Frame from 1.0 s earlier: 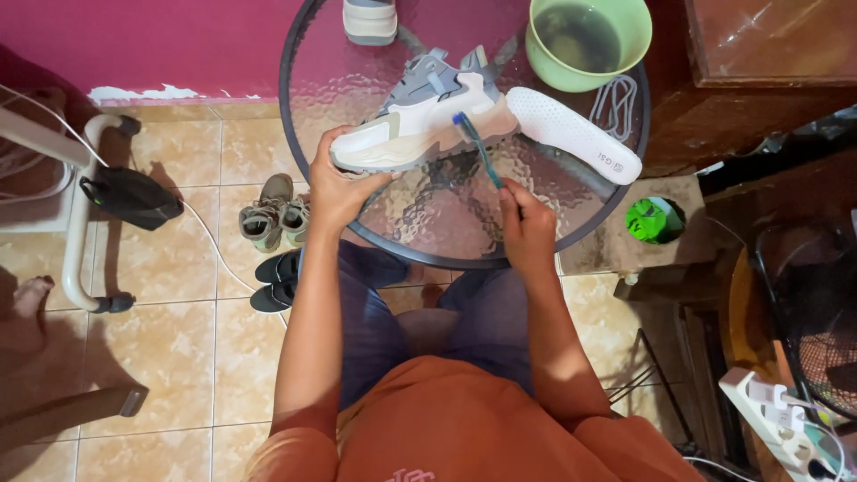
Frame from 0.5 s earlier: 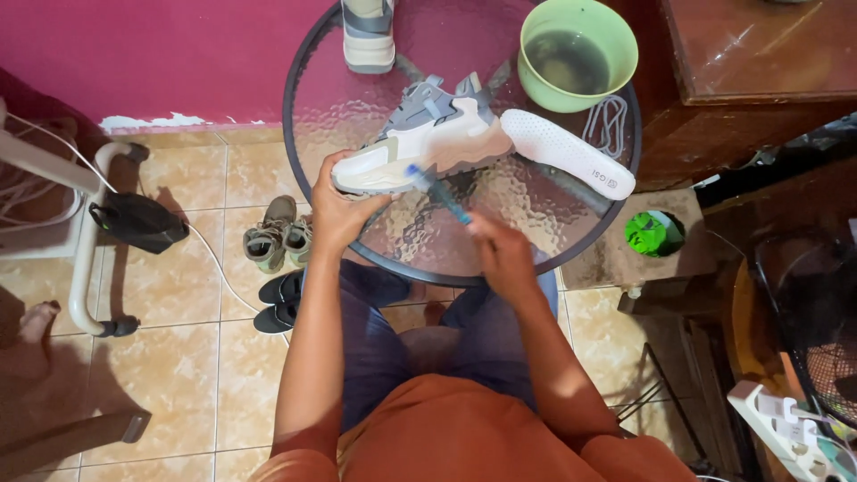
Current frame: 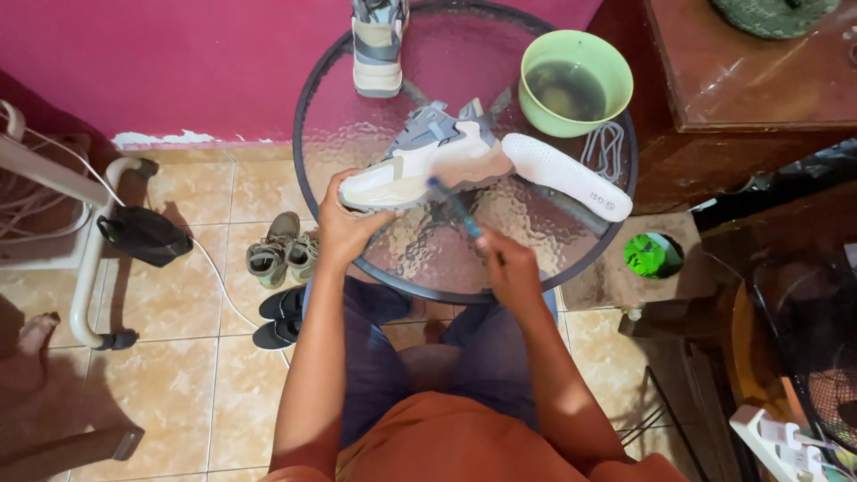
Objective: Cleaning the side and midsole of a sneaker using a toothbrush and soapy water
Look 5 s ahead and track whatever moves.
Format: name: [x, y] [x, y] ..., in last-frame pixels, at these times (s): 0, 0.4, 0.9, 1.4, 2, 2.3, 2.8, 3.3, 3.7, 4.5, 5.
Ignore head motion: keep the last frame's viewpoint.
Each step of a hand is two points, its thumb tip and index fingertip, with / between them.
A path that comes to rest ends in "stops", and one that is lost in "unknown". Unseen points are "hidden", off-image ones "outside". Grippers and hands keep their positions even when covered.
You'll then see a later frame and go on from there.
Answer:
blue toothbrush: [461, 214] [465, 211] [453, 229] [473, 215] [451, 226] [462, 222] [441, 230] [455, 229] [405, 228] [448, 228] [420, 222]
right hand: [480, 242]/[476, 231] [487, 240]/[487, 246] [467, 251]/[465, 241] [490, 238]/[487, 236] [473, 248]/[469, 241] [481, 244]/[476, 238] [462, 253]/[457, 240] [475, 250]/[475, 239] [431, 243]/[424, 237] [475, 240]/[469, 233] [443, 237]/[438, 231]

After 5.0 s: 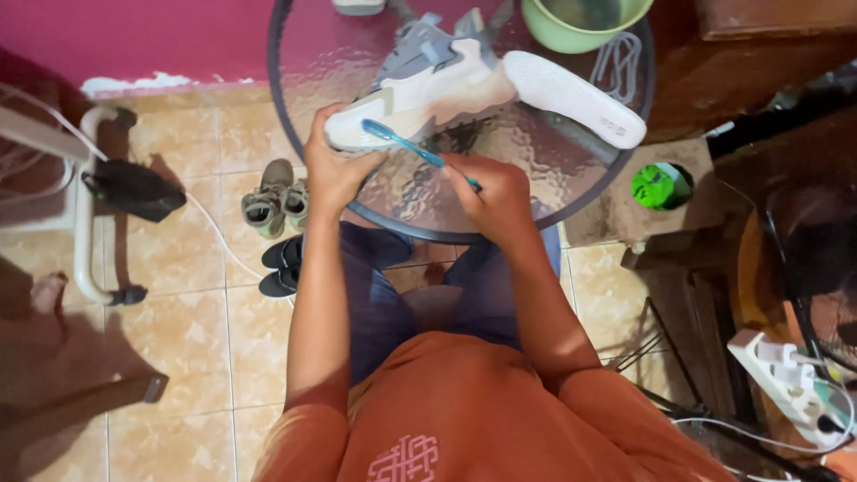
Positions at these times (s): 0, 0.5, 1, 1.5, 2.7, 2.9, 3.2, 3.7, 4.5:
blue toothbrush: [419, 153] [461, 159] [459, 150] [482, 147] [533, 112] [490, 130] [533, 111] [504, 115] [487, 140]
left hand: [389, 151]/[351, 105] [396, 146]/[350, 106] [394, 148]/[347, 108] [395, 147]/[347, 109] [389, 153]/[351, 111] [393, 154]/[352, 111] [392, 153]/[352, 113] [390, 152]/[348, 112] [377, 125]/[335, 72]
right hand: [445, 168]/[439, 162] [484, 199]/[481, 184] [470, 189]/[473, 174] [495, 181]/[497, 169] [542, 147]/[544, 137] [501, 168]/[501, 160] [540, 144]/[543, 138] [518, 150]/[515, 140] [504, 174]/[497, 174]

